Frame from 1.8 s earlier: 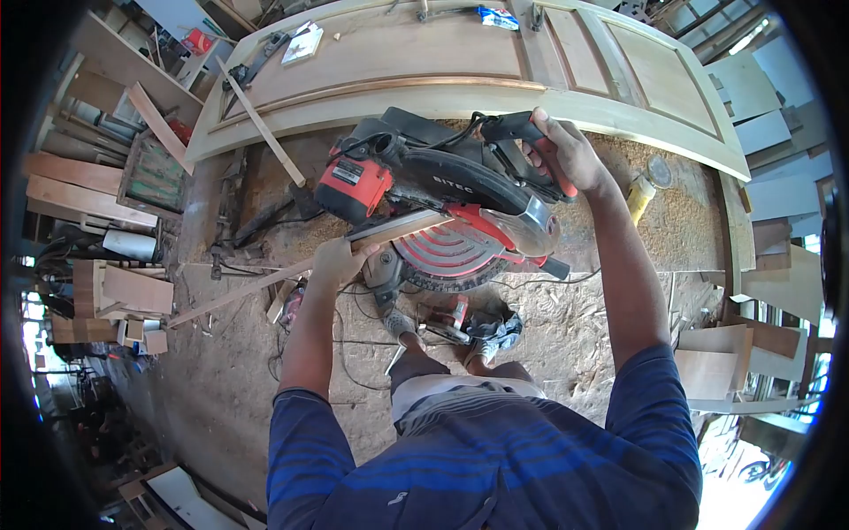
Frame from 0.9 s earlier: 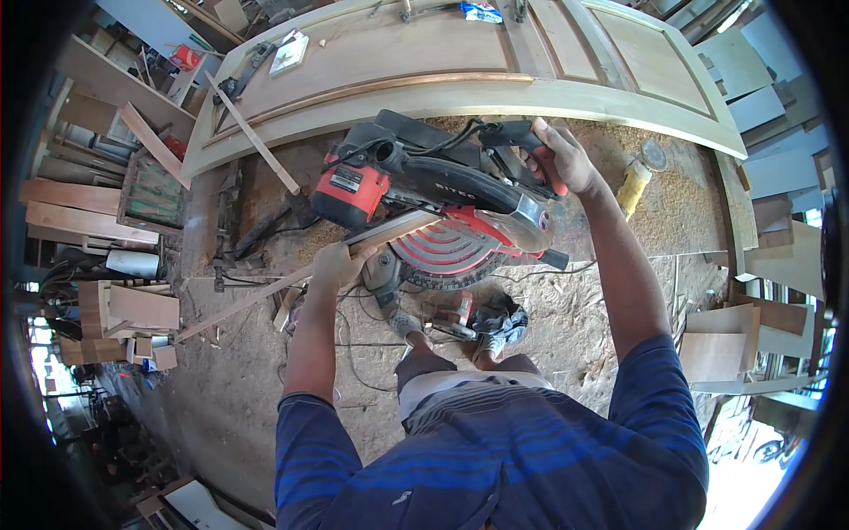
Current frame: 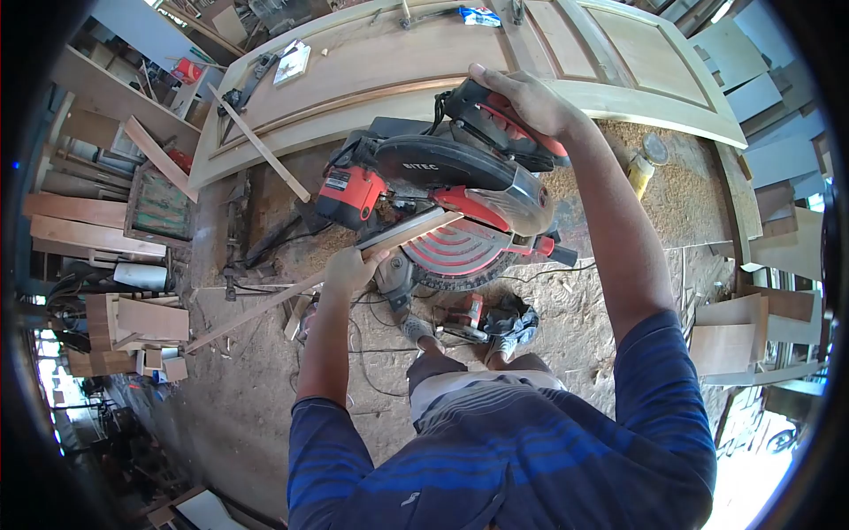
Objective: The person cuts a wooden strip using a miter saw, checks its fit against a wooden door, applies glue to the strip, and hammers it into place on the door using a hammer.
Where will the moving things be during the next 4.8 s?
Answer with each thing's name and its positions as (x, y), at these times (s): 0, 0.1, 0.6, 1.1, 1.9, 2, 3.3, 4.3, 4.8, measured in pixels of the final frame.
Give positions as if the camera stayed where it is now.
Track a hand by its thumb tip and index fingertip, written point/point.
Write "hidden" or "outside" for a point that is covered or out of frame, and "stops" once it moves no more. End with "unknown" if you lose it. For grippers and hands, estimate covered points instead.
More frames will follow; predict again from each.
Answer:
mitered wooden molding strip: (316, 280) (315, 281) (313, 281) (319, 301) (385, 357) (383, 356) (333, 316) (321, 441) (259, 439)
red and black miter saw: (444, 188) (442, 187) (443, 187) (444, 187) (423, 179) stops
left hand: (386, 253)/(363, 260) (385, 253)/(364, 260) (386, 252)/(366, 258) (381, 279)/(359, 289) (394, 348)/(391, 356) (391, 350)/(389, 362) (344, 315)/(339, 320) (343, 422)/(331, 420) (263, 425)/(281, 433)
right hand: (473, 65)/(485, 112) (472, 68)/(486, 114) (473, 68)/(487, 115) (470, 66)/(488, 113) (396, 65)/(415, 44) (393, 65)/(409, 45) (446, 226)/(460, 225) (372, 420)/(372, 406) (250, 426)/(253, 422)

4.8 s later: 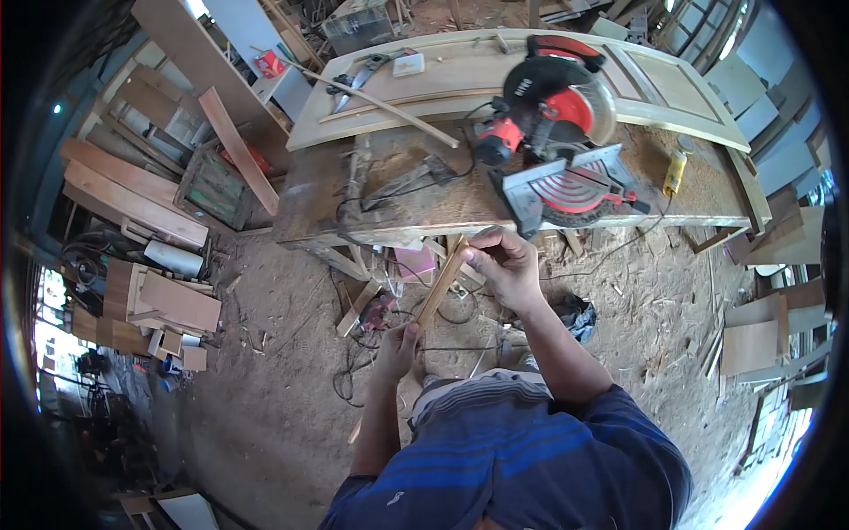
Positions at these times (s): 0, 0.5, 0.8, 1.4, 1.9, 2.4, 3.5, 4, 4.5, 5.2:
mitered wooden molding strip: (422, 322) (279, 325) (238, 290) (198, 237) (166, 212) (174, 173) (278, 72) (310, 63) (337, 42) (367, 43)
long thin wooden strip: (374, 101) (374, 101) (374, 101) (374, 101) (374, 101) (374, 101) (374, 101) (379, 122) (355, 122) (362, 110)
left hand: (412, 322)/(418, 345) (283, 315)/(301, 344) (237, 286)/(256, 313) (198, 236)/(210, 260) (172, 218)/(179, 217) (154, 166)/(162, 160) (261, 78)/(264, 77) (310, 77)/(312, 75) (317, 65)/(321, 66) (335, 59)/(342, 59)
right hand: (465, 255)/(470, 251) (281, 250)/(280, 237) (227, 265)/(229, 243) (197, 209)/(198, 207) (158, 207)/(160, 201) (188, 198)/(196, 196) (272, 108)/(274, 111) (292, 78)/(296, 81) (321, 50)/(327, 52) (374, 36)/(373, 40)

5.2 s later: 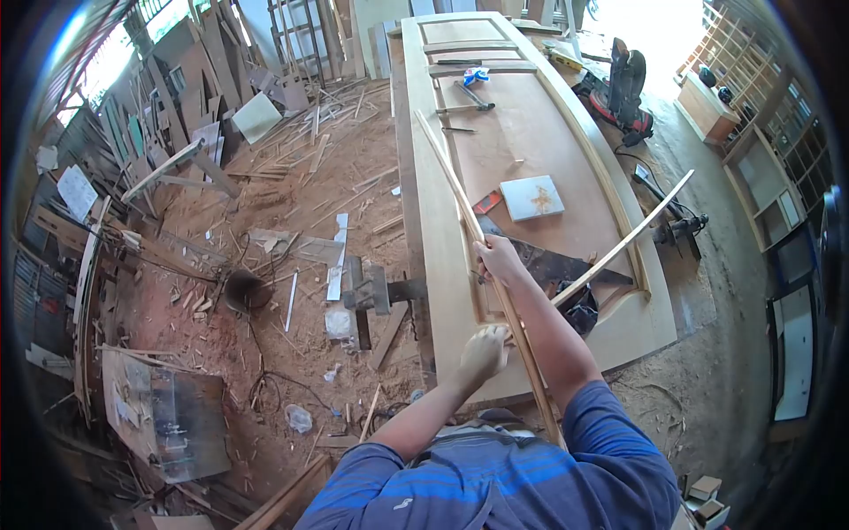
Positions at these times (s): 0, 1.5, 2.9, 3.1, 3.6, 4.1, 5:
mitered wooden molding strip: (488, 260) (445, 227) (442, 210) (435, 192) (446, 183) (459, 172) (444, 123)
long thin wooden strip: (610, 254) (650, 281) stops
left hand: (509, 346)/(503, 332) (456, 304)/(453, 286) (333, 343)/(333, 333) (317, 303)/(320, 297) (274, 251)/(278, 248) (331, 169)/(336, 168) (453, 103)/(460, 102)
right hand: (474, 243)/(475, 251) (455, 341)/(466, 321) (462, 312)/(472, 307) (463, 303)/(472, 303) (458, 300)/(467, 300) (462, 299)/(473, 299) (437, 131)/(447, 127)

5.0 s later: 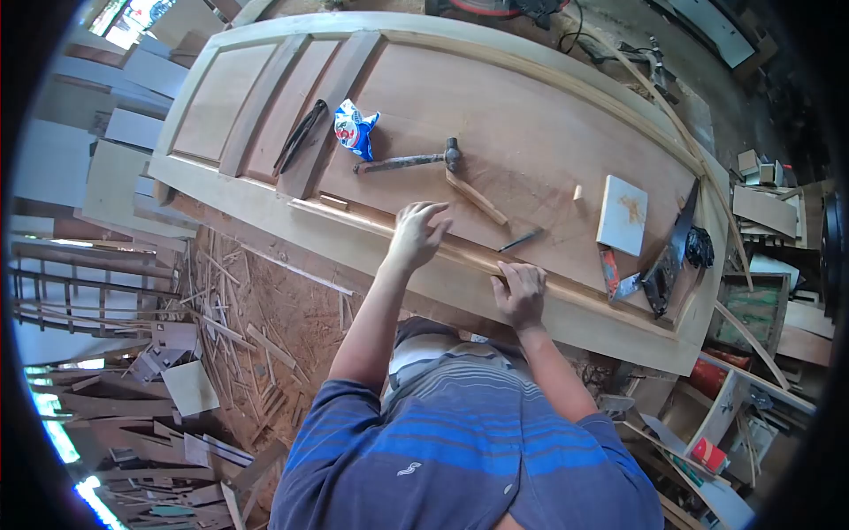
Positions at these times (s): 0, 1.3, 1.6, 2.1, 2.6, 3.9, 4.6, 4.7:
mitered wooden molding strip: (484, 261) (405, 241) (407, 240) (411, 244) (405, 243) (538, 281) (594, 306) (596, 309)
left hand: (449, 222)/(444, 206) (379, 236)/(377, 223) (377, 233)/(375, 220) (378, 232)/(376, 221) (375, 228)/(372, 219) (391, 240)/(393, 231) (386, 238)/(394, 232) (384, 236)/(393, 231)
right hand: (497, 281)/(502, 265) (499, 282)/(498, 266) (500, 282)/(501, 267) (498, 281)/(499, 267) (498, 281)/(498, 266) (587, 315)/(596, 306) (680, 345)/(681, 344) (681, 345)/(681, 343)

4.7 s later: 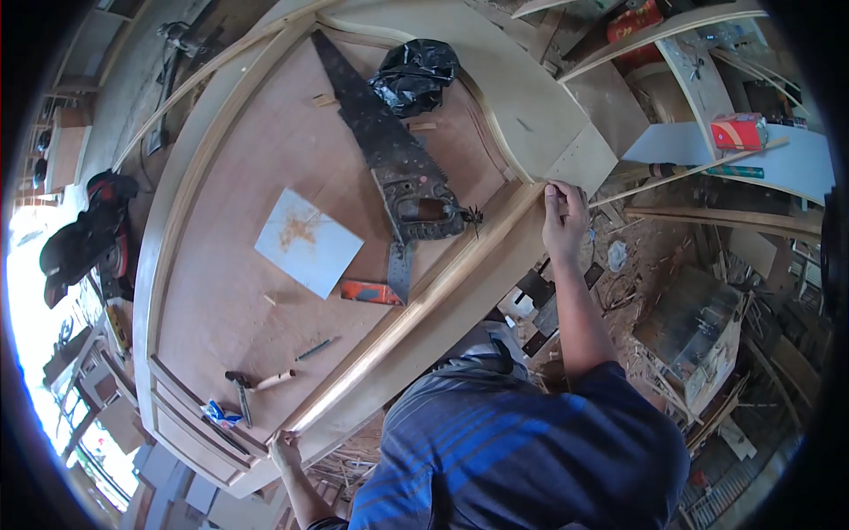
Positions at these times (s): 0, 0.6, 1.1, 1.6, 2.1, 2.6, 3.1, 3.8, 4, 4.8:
mitered wooden molding strip: (411, 315) (420, 315) (413, 320) (360, 366) (320, 403) (319, 403) (324, 393) (315, 403) (312, 408) (401, 341)
left hand: (293, 441)/(290, 437) (298, 437)/(293, 429) (297, 440)/(293, 432) (296, 434)/(294, 432) (292, 437)/(292, 435) (296, 443)/(293, 439) (293, 443)/(293, 438) (295, 444)/(290, 439) (293, 444)/(290, 440) (381, 383)/(370, 375)
right hand: (550, 189)/(550, 183) (548, 185)/(550, 182) (547, 184)/(550, 181) (549, 181)/(553, 175) (447, 273)/(457, 246) (381, 364)/(390, 324) (384, 359)/(395, 321) (380, 362)/(388, 323) (382, 359)/(387, 320) (566, 192)/(566, 180)

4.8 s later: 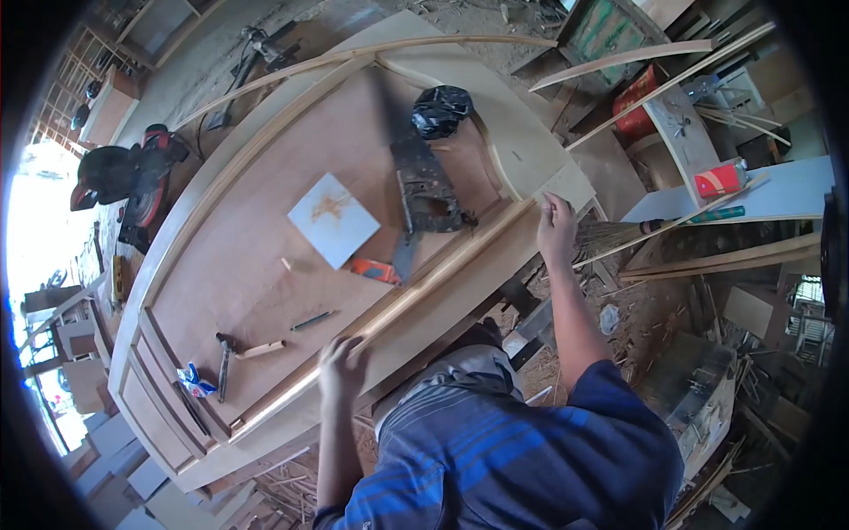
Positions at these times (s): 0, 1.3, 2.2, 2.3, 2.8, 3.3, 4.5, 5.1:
mitered wooden molding strip: (395, 307) (416, 281) (410, 287) (401, 297) (356, 344) (297, 383) (269, 404) (269, 404)
dark pencil: (312, 321) (312, 321) (312, 321) (312, 321) (312, 321) (307, 326) (266, 340) (266, 340)
black metal pincers: (191, 407) (191, 407) (191, 407) (191, 407) (191, 407) (191, 407) (175, 410) (271, 368)
left hand: (368, 350)/(361, 339) (466, 267)/(462, 249) (469, 262)/(464, 246) (469, 261)/(465, 247) (471, 272)/(458, 252) (293, 390)/(287, 384) (181, 417)/(180, 415) (210, 415)/(210, 412)
right hand: (545, 204)/(546, 194) (531, 199)/(531, 194) (533, 197)/(529, 193) (530, 197)/(527, 193) (510, 197)/(517, 190) (308, 333)/(303, 328) (271, 364)/(269, 352) (260, 386)/(261, 368)

